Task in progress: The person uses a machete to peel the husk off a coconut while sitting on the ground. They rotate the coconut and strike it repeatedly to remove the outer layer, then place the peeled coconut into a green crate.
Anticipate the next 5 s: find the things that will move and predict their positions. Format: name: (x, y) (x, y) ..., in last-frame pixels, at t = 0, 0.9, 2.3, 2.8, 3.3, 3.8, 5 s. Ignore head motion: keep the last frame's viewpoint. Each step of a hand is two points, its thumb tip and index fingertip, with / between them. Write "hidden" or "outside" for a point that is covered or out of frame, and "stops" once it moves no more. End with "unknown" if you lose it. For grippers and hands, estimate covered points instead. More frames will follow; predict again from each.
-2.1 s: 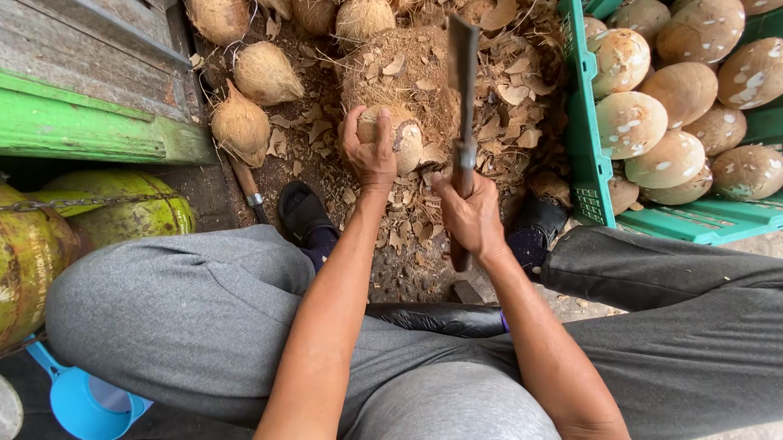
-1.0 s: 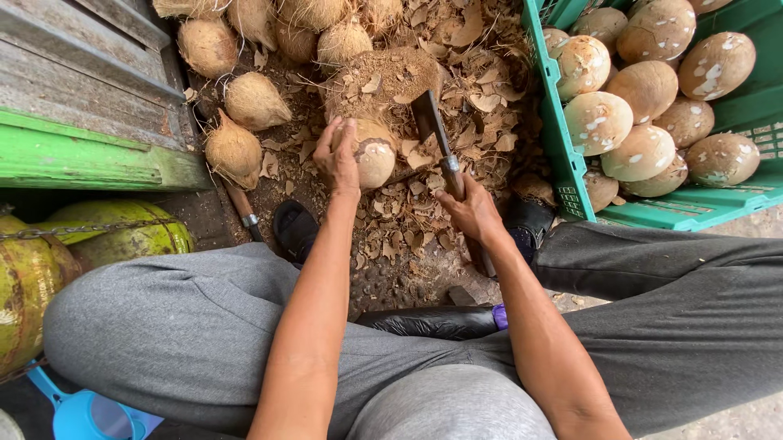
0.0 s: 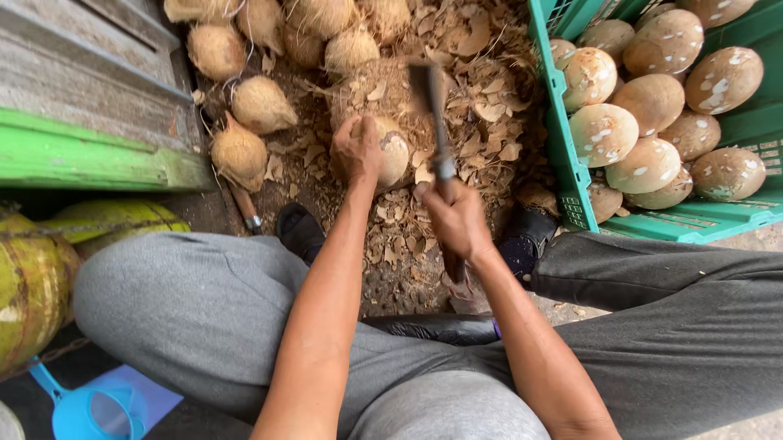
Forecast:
machete with wooden handle: (444, 169) (451, 162) (426, 177) (443, 168) (433, 175) (454, 176) (449, 167)
left hand: (367, 113)/(370, 121) (374, 132)/(370, 139) (373, 112)/(373, 135) (366, 125)/(367, 140) (364, 126)/(367, 143) (388, 129)/(370, 124) (370, 117)/(358, 123)
right hand: (425, 185)/(444, 210) (424, 195)/(437, 218) (412, 200)/(427, 215) (424, 190)/(434, 208) (419, 199)/(434, 219) (433, 196)/(439, 209) (428, 184)/(441, 207)

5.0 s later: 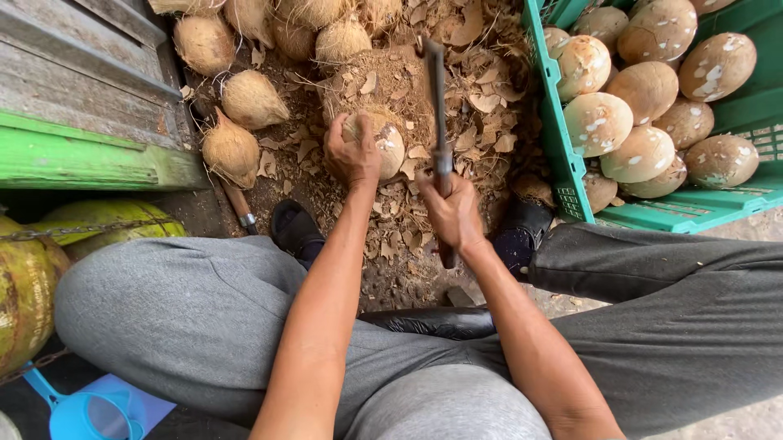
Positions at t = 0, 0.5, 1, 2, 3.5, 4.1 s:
machete with wooden handle: (443, 160) (448, 152) (479, 157) (422, 169) (427, 183) (457, 165)
left hand: (363, 111)/(351, 117) (354, 117)/(345, 119) (347, 107)/(347, 120) (358, 106)/(368, 124) (365, 117)/(353, 127) (367, 113)/(372, 130)
right hand: (422, 178)/(435, 201) (425, 180)/(438, 199) (467, 176)/(470, 182) (404, 188)/(410, 203) (411, 210)/(428, 221) (435, 181)/(445, 196)

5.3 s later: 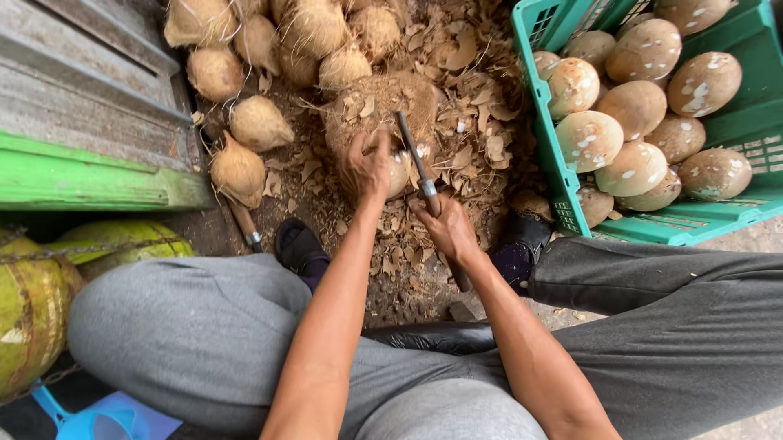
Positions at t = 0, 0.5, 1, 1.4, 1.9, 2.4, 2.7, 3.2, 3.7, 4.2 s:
pale partly shelled coconut: (388, 166) (378, 167) (377, 169) (378, 161) (378, 159) (376, 161) (377, 159) (377, 154) (370, 162) (371, 164)
left hand: (381, 124)/(362, 129) (376, 136)/(364, 134) (370, 139)/(366, 136) (395, 150)/(372, 143) (374, 132)/(359, 126) (369, 136)/(357, 126) (370, 139)/(359, 125) (368, 137)/(360, 132) (351, 134)/(353, 127) (348, 136)/(355, 132)
right hand: (414, 203)/(434, 217) (413, 197)/(424, 219) (412, 211)/(410, 210) (419, 205)/(436, 218) (412, 200)/(430, 218) (411, 205)/(427, 219) (413, 195)/(436, 213) (415, 212)/(427, 219) (410, 201)/(425, 211) (407, 208)/(418, 200)

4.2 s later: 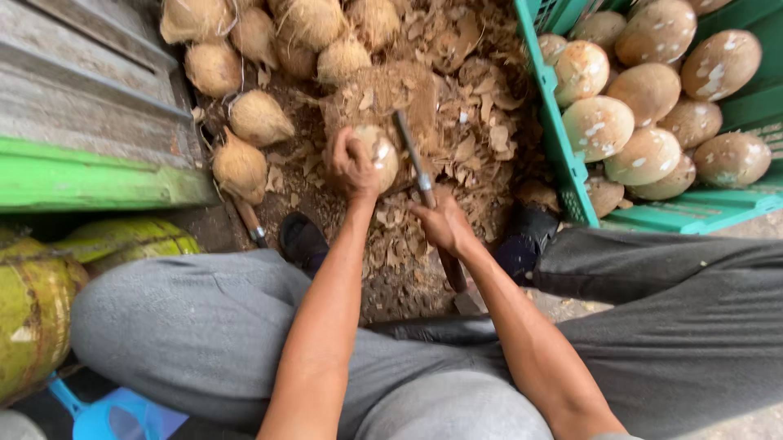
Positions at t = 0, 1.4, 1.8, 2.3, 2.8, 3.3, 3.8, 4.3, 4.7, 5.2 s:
pale partly shelled coconut: (373, 159) (373, 158) (374, 157) (373, 157) (363, 151) (380, 148) (382, 145) (381, 151) stops
machete with wooden handle: (425, 185) (439, 164) (433, 165) (435, 183) (460, 166) (454, 156) (459, 144) (451, 160) (437, 159) (448, 152)
left hand: (349, 131)/(357, 127) (357, 128)/(352, 139) (363, 130)/(349, 134) (365, 134)/(359, 129) (354, 127)/(341, 142) (370, 117)/(356, 121) (369, 119)/(363, 128) (367, 123)/(364, 133) stops
right hand: (410, 204)/(421, 194) (422, 188)/(433, 206) (418, 190)/(432, 211) (426, 212)/(448, 216) (457, 185)/(462, 189) (439, 178)/(445, 180) (435, 163)/(446, 184) (427, 170)/(433, 194) (418, 172)/(429, 191) (428, 164)/(440, 187)

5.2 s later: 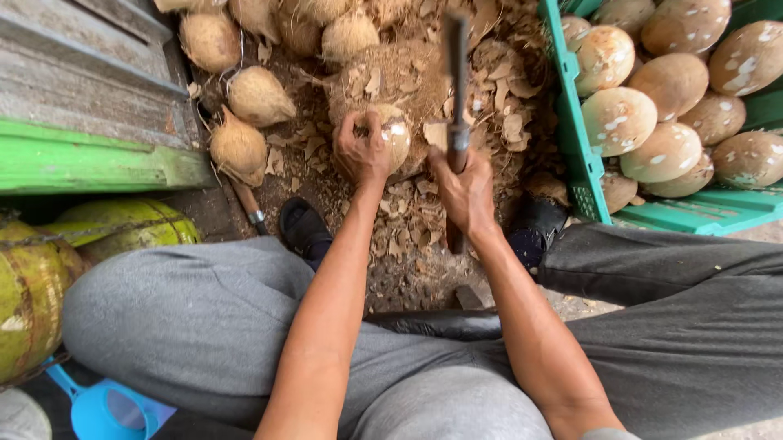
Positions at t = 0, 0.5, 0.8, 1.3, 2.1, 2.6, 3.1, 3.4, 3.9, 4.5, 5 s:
machete with wooden handle: (458, 139) (449, 150) (445, 159) (438, 160) (437, 157) (430, 172) (493, 146) (455, 149) (446, 161) (427, 165) (440, 174)
left hand: (370, 110)/(365, 119) (385, 111)/(361, 115) (372, 117)/(368, 125) (379, 115)/(362, 111) (372, 121)/(363, 120) (379, 114)/(363, 110) (370, 118)/(354, 114) (379, 117)/(348, 125) (375, 112)/(362, 118) (381, 110)/(364, 112) (372, 120)/(371, 125)
right hand: (436, 152)/(447, 177) (432, 170)/(445, 187) (429, 173)/(444, 194) (426, 168)/(427, 189) (420, 183)/(437, 204) (423, 193)/(429, 203) (472, 167)/(489, 185) (438, 171)/(452, 187) (428, 169)/(433, 189) (421, 184)/(429, 188) (434, 197)/(450, 205)

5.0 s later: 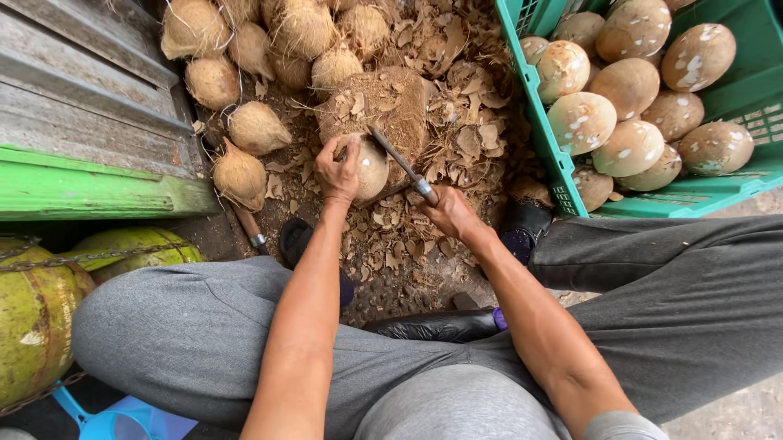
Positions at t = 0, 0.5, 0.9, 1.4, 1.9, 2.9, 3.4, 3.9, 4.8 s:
machete with wooden handle: (422, 186) (433, 178) (415, 182) (411, 180) (409, 186) (422, 171) (418, 187) (425, 194) (455, 164)
left hand: (353, 142)/(354, 146) (363, 139)/(346, 142) (358, 138)/(350, 143) (353, 142)/(347, 146) (352, 135)/(344, 140) (349, 142)/(339, 155) (347, 139)/(340, 149) (349, 139)/(329, 151) (358, 142)/(355, 153)
right hand: (419, 208)/(435, 214) (417, 199)/(439, 209) (399, 200)/(419, 213) (395, 198)/(413, 216) (398, 199)/(408, 214) (404, 191)/(417, 210) (409, 208)/(429, 211) (414, 217)/(436, 222) (439, 186)/(439, 198)

